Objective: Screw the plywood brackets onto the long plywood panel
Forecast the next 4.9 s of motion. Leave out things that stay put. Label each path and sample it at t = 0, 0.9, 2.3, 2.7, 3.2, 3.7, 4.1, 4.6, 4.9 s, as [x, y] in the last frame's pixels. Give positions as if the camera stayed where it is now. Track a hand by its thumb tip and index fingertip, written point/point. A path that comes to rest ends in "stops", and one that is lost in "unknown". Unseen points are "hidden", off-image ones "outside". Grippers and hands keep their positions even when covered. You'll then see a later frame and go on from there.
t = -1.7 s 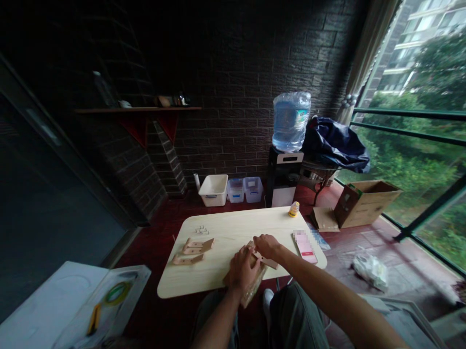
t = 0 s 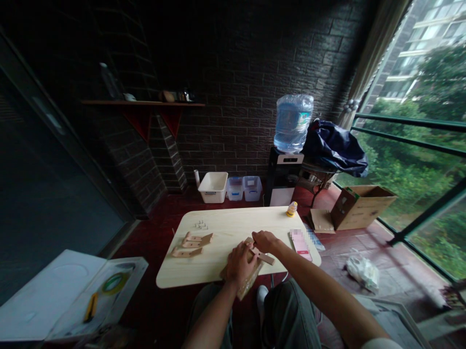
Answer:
right hand: [255, 246]/[255, 239] [255, 244]/[257, 239] [251, 245]/[254, 239] [256, 241]/[258, 238] [271, 248]/[270, 245] [260, 247]/[255, 245] [258, 245]/[254, 244] [259, 248]/[254, 248] [257, 244]/[254, 244]

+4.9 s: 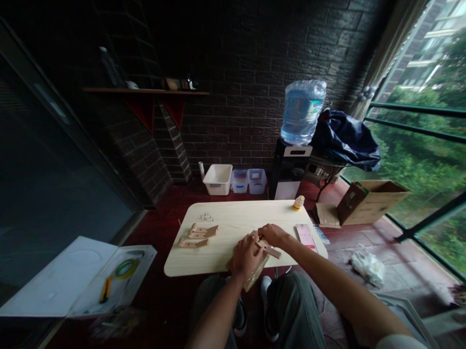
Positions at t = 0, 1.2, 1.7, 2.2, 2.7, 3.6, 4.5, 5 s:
yellow and black screwdriver: hidden hidden [297, 247] [295, 253] [300, 257] [296, 269] [296, 284] [289, 272]
flat brown cardboard box: [253, 271] [259, 280] [266, 276] [270, 269] [264, 262] stops
left hand: [261, 250]/[258, 237] [262, 251]/[260, 239] [264, 248]/[260, 236] [265, 241]/[265, 238] [260, 244]/[260, 242] [281, 264]/[283, 263] [280, 276]/[282, 275] [275, 257]/[275, 252]
right hand: [264, 238]/[261, 238] [266, 238]/[265, 235] [301, 252]/[299, 247] [301, 258]/[298, 254] [305, 260]/[301, 256] [300, 275]/[295, 269] [298, 289]/[296, 288] [289, 278]/[285, 277]

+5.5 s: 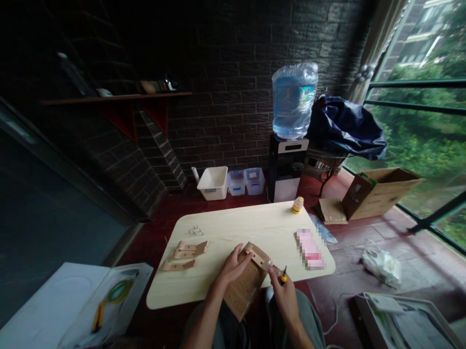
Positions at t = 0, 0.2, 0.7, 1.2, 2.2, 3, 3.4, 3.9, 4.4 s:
yellow and black screwdriver: [284, 276] [281, 273] [295, 290] [312, 332] [308, 305] [285, 279] [279, 276] [278, 270] [277, 270]
flat brown cardboard box: [245, 282] [247, 279] [242, 303] outside [248, 299] [246, 267] stops
bent plywood bracket: [259, 261] [259, 258] [255, 267] [258, 290] [257, 259] [253, 242] stops
left hand: [251, 254]/[245, 245] [250, 253]/[245, 245] [232, 269]/[227, 248] [227, 296]/[220, 268] [233, 268]/[227, 250] [240, 247]/[233, 237] [206, 199]/[206, 195] [188, 230]/[186, 228] unknown
right hand: [273, 271]/[271, 269] [269, 268]/[268, 262] [276, 282]/[273, 264] [287, 319]/[280, 291] [288, 295]/[284, 295] [273, 277]/[269, 277] [268, 271]/[268, 277] [267, 265]/[268, 273] [264, 264]/[269, 274]

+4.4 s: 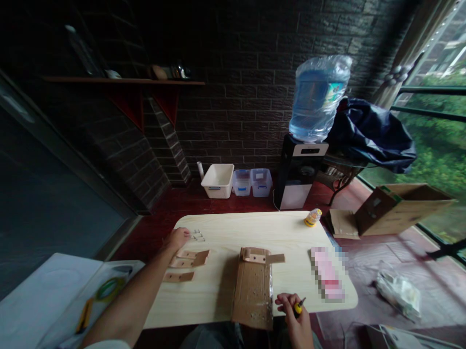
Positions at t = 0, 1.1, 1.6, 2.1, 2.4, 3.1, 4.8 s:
yellow and black screwdriver: [299, 307] outside [340, 348] [334, 341] [332, 343] [340, 344] outside
flat brown cardboard box: [253, 288] [253, 288] [253, 288] [253, 288] [253, 288] [253, 288] [257, 312]
small metal screw: hidden [301, 325] [309, 331] [303, 331] [301, 330] [304, 326] outside
right hand: [283, 297]/[287, 309] [315, 343]/[302, 319] [322, 343]/[308, 325] [314, 339]/[301, 318] [310, 342]/[297, 326] [316, 343]/[305, 323] outside/[315, 341]

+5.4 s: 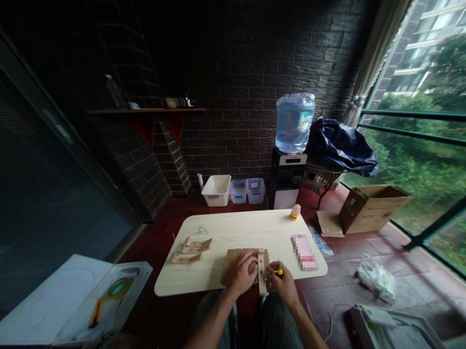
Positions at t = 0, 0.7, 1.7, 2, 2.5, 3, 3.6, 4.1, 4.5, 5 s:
yellow and black screwdriver: [280, 270] [269, 270] [266, 276] stops
right hand: [270, 270]/[270, 270] [262, 270]/[262, 269] [259, 274]/[257, 273] [262, 278]/[257, 272] [261, 274]/[258, 274] [260, 275]/[259, 276] [260, 275]/[259, 275] stops

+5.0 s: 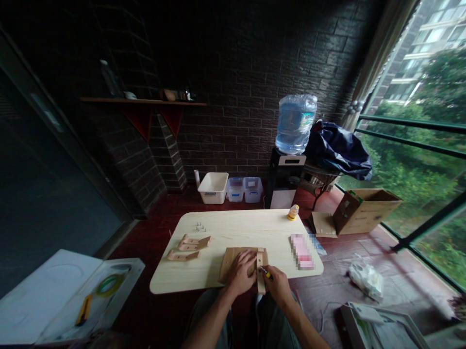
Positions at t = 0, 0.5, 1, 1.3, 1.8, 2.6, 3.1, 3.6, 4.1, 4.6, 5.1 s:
yellow and black screwdriver: [267, 273] [265, 276] [264, 275] [264, 276] [265, 276] [267, 276] [280, 269] [278, 269] [277, 266] [272, 267] [266, 265]
left hand: [254, 271]/[260, 257] [254, 271]/[260, 257] [254, 271]/[260, 257] [255, 271]/[260, 257] [255, 270]/[260, 256] [255, 269]/[260, 256] [259, 272]/[262, 268] stops
right hand: [264, 274]/[260, 271] [264, 278]/[257, 273] [264, 278]/[257, 274] [264, 278]/[257, 275] [266, 279]/[258, 275] [267, 279]/[259, 272] [273, 267]/[271, 266] [276, 272]/[272, 270] [276, 271]/[272, 267] [273, 271]/[267, 267] [267, 265]/[262, 265]

